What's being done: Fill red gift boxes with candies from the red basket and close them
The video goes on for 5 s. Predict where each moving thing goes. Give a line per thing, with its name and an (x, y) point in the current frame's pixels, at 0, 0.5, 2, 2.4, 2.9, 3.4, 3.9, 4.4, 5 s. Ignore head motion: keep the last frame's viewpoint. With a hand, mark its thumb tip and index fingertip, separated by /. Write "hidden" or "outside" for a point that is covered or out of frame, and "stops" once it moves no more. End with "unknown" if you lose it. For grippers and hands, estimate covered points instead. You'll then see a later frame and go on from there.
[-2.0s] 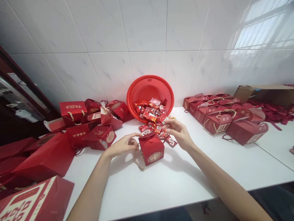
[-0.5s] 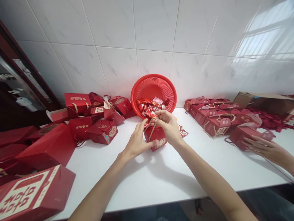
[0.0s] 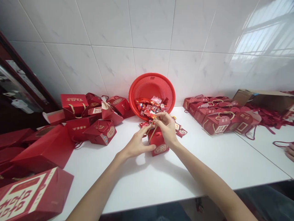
red gift box with gold rope handles: (158, 142) (160, 143) (251, 136) (243, 131) stops
red gift box with red rope handles: (101, 132) (101, 132) (101, 132) (101, 132) (101, 132) (105, 131) (109, 141) (158, 128) (149, 139)
left hand: (156, 145)/(155, 125) (156, 145)/(156, 133) (159, 138)/(155, 148) (160, 140)/(155, 150) (154, 137)/(151, 144) (113, 122)/(103, 114) (114, 136)/(100, 123) (157, 143)/(147, 118) (137, 126)/(138, 130)
right hand: (155, 120)/(157, 117) (160, 123)/(155, 119) (254, 137)/(266, 134) (244, 137)/(253, 134) (212, 124)/(214, 120) (171, 148)/(167, 149) (169, 147)/(166, 148) (171, 125)/(168, 119) (171, 132)/(168, 127)

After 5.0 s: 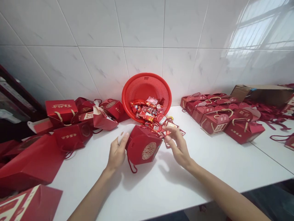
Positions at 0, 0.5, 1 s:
red gift box with red rope handles: (143, 145) (144, 153) (146, 151)
left hand: (129, 132)/(132, 135) (132, 138)/(137, 135) (138, 137)/(140, 131)
right hand: (166, 137)/(164, 130) (159, 141)/(158, 141) (150, 158)/(148, 148)

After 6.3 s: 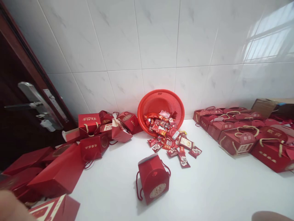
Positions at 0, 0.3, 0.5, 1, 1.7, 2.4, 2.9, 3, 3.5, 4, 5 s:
red gift box with red rope handles: (153, 179) (153, 179) (154, 180) (154, 176) (157, 169) (156, 168) (154, 167) (154, 167) (157, 167) (169, 174) (169, 174)

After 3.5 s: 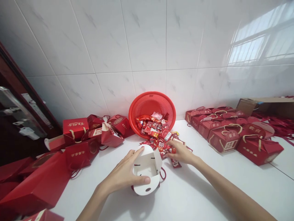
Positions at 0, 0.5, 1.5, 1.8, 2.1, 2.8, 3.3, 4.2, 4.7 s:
red gift box with red rope handles: (147, 170) (155, 177) stops
bunch of red wrapped candies: hidden (161, 145) (159, 143) (162, 147) (163, 149) (167, 146) (174, 142) (181, 140) (182, 138)
left hand: (148, 180)/(144, 147) (146, 146)/(150, 142) (156, 142)/(159, 140) (161, 146)/(163, 144) (163, 148)/(164, 147) (162, 152)/(163, 151) (157, 151)/(156, 144) (164, 152)/(167, 149) (177, 162)/(179, 157)
right hand: (166, 154)/(166, 148) (168, 144)/(166, 148) (164, 145)/(163, 143) (164, 145)/(165, 147) (166, 144)/(166, 149) (167, 143)/(166, 145) (175, 138)/(176, 142) (181, 133)/(181, 137) (182, 135)/(184, 136)

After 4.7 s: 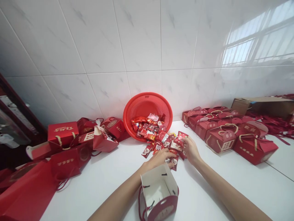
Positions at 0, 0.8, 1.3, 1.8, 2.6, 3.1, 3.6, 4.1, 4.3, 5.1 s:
bunch of red wrapped candies: (180, 140) (172, 144) (171, 146) (169, 147) (163, 152) (158, 150) stops
dark red candy packet with white emblem: (173, 163) (159, 145) (158, 149) (158, 149) hidden hidden hidden hidden hidden hidden
dark red candy packet with white emblem: (186, 154) (186, 154) (186, 154) (186, 154) (186, 154) (186, 154) (186, 154) (169, 154) (167, 161) (167, 161)
left hand: (175, 166)/(177, 160) (160, 148)/(156, 136) (154, 146)/(158, 146) (152, 150)/(160, 149) (163, 148)/(163, 149) (159, 145)/(158, 145) (160, 147)/(159, 146) (158, 145)/(157, 146) stops
right hand: (180, 137)/(182, 138) (175, 142)/(174, 139) (171, 145)/(170, 143) (169, 147)/(168, 144) (162, 156)/(163, 150) (182, 142)/(180, 141) (183, 156)/(185, 155) (170, 150)/(170, 151) (176, 146)/(173, 145) (174, 143)/(171, 143)

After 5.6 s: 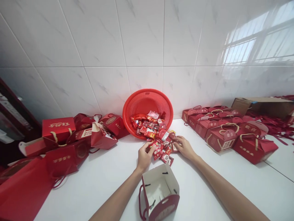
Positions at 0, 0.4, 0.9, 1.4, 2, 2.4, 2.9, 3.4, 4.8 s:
small dark red wrapped candy: hidden hidden (178, 138) (176, 138) (176, 139) (181, 132) (176, 137) (166, 148) hidden
left hand: (157, 145)/(156, 145) (156, 145)/(156, 145) (156, 145)/(156, 145) (156, 145)/(156, 145) (157, 145)/(156, 146) (157, 145)/(156, 145) (156, 144)/(156, 145) (151, 142)/(152, 144) (153, 144)/(154, 146)
right hand: (174, 142)/(170, 139) (173, 142)/(169, 142) (177, 141)/(172, 139) (178, 146)/(170, 144) (177, 146)/(171, 139) (181, 135)/(178, 132) (177, 137)/(177, 134) (168, 145)/(164, 139) (149, 123)/(150, 118)

